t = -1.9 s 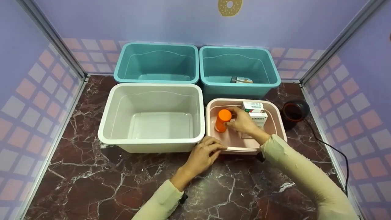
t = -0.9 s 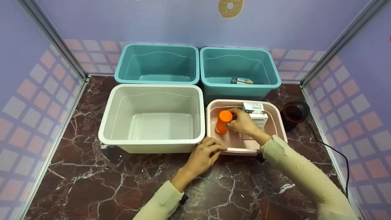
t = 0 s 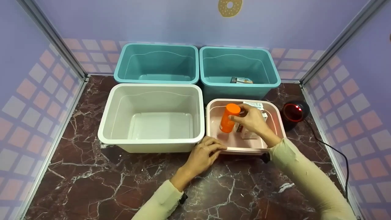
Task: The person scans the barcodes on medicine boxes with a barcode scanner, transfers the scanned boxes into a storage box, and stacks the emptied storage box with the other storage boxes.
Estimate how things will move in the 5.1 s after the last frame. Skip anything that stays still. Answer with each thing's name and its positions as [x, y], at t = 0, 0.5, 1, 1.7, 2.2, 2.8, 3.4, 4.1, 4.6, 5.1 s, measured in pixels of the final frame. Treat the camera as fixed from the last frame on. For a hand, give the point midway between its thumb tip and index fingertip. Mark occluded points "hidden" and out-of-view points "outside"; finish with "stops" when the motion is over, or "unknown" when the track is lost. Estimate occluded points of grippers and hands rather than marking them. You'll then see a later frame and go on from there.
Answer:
orange medicine bottle: [229, 118] [235, 116] [248, 114] [263, 111] [274, 108] [287, 107] [297, 108] [300, 112] [299, 115] [299, 117]
right hand: [230, 111] [237, 108] [249, 105] [265, 102] [277, 99] [290, 98] [299, 100] [304, 104] [303, 107] [302, 111]

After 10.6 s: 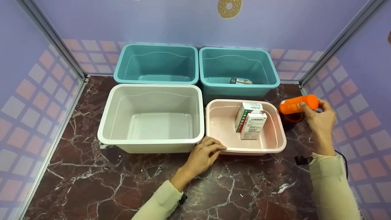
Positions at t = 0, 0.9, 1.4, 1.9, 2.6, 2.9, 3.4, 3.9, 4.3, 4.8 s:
orange medicine bottle: [299, 105] [291, 90] [286, 85] [282, 80] [277, 75] [274, 73] [268, 73] [259, 75] [257, 76] [255, 77]
right hand: [303, 100] [295, 84] [290, 79] [287, 73] [282, 69] [278, 68] [271, 68] [262, 69] [258, 71] [257, 71]

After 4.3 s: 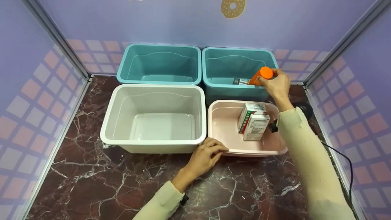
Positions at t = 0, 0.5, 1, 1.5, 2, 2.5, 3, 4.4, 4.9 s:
right hand: [262, 72] [261, 72] [263, 71] [265, 74] [267, 78] [269, 83] [268, 87] [268, 107] [265, 112]

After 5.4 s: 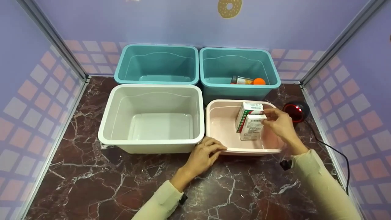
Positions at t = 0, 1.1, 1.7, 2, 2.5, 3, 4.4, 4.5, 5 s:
white medicine box with black text: [253, 128] [250, 132] [250, 132] [251, 131] [254, 129] [263, 120] [296, 114] [298, 114] [304, 116]
right hand: [261, 114] [255, 126] [255, 126] [256, 125] [259, 121] [268, 114] [300, 108] [302, 108] [309, 110]

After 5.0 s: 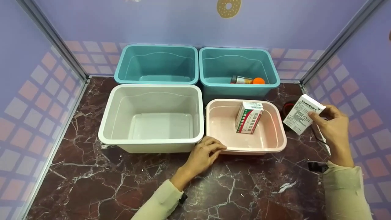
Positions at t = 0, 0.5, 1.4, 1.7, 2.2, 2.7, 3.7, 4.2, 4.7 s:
white medicine box with black text: [304, 114] [302, 119] [294, 128] [294, 129] [294, 129] [295, 127] [302, 114] [300, 108] [291, 102]
right hand: [308, 109] [307, 114] [297, 121] [296, 122] [295, 122] [298, 120] [306, 109] [305, 103] [295, 97]

